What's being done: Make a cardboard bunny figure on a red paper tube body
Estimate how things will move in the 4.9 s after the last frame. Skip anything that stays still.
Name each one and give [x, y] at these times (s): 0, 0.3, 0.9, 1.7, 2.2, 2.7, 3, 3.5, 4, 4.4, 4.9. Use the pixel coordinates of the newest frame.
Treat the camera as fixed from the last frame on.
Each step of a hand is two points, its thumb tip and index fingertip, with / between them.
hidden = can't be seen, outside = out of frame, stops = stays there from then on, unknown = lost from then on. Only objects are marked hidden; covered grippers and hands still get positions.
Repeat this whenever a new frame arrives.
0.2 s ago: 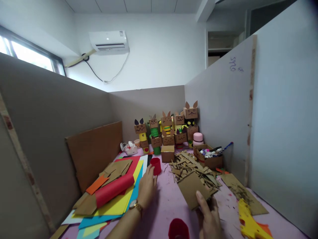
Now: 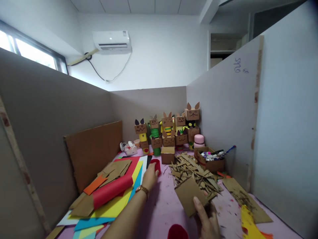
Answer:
cardboard box bunny head: [192, 196] [191, 198] [188, 202] [195, 216] [197, 212] [203, 210] [194, 220] [185, 236] [184, 235] [187, 234] [189, 235]
short red paper tube: [177, 233] [177, 233] [177, 233] [177, 233] [177, 233] outside outside outside outside outside outside
short red paper tube: [156, 167] [154, 180] outside outside stops
left hand: [160, 168]/[158, 163] [148, 181]/[149, 187] outside outside/[111, 231] outside outside/[173, 221] outside/[175, 217] unknown

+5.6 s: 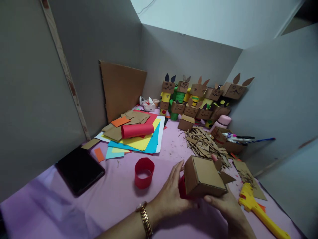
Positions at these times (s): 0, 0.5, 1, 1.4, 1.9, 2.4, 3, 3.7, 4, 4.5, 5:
cardboard box bunny head: [204, 178] [203, 177] [203, 177] [202, 176] [202, 176] [204, 175] [201, 176] [201, 177] [200, 176] [199, 173] [220, 159]
short red paper tube: [183, 189] [182, 186] [183, 187] [184, 190] [185, 189] [187, 190] [189, 195] [188, 197] [188, 195] [190, 193] [185, 180]
left hand: [199, 212]/[183, 161] [198, 203]/[183, 160] [198, 204]/[182, 158] [199, 207]/[194, 161] [194, 206]/[183, 157] [196, 198]/[179, 155] [197, 208]/[202, 172] [192, 214]/[199, 177] unknown
right hand: [206, 196]/[201, 165] [206, 193]/[202, 163] [205, 191]/[203, 162] [203, 193]/[202, 162] [253, 188]/[229, 156] [225, 196]/[224, 153] [203, 197]/[208, 157] [202, 195]/[208, 159] [205, 196]/[202, 159] [205, 197]/[206, 155] [236, 165]/[216, 158]

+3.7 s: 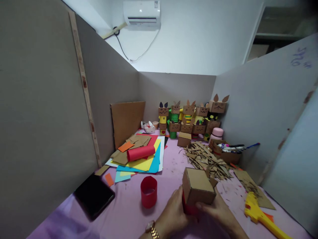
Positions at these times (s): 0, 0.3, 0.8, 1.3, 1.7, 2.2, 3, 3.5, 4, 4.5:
cardboard box bunny head: [198, 187] [198, 186] [200, 184] [219, 169] [220, 170] [223, 170] [225, 173] [215, 172] [205, 180] [209, 178]
short red paper tube: [189, 208] [189, 206] [190, 204] [187, 194] [192, 196] [202, 199] [202, 194] [191, 199] [176, 201] [175, 194]
right hand: [199, 202]/[204, 170] [200, 202]/[198, 171] [200, 203]/[200, 167] [226, 172]/[209, 168] [224, 172]/[206, 169] [227, 173]/[210, 170] [227, 174]/[215, 168] [223, 173]/[207, 169] [205, 192]/[213, 170] [218, 180]/[210, 174]

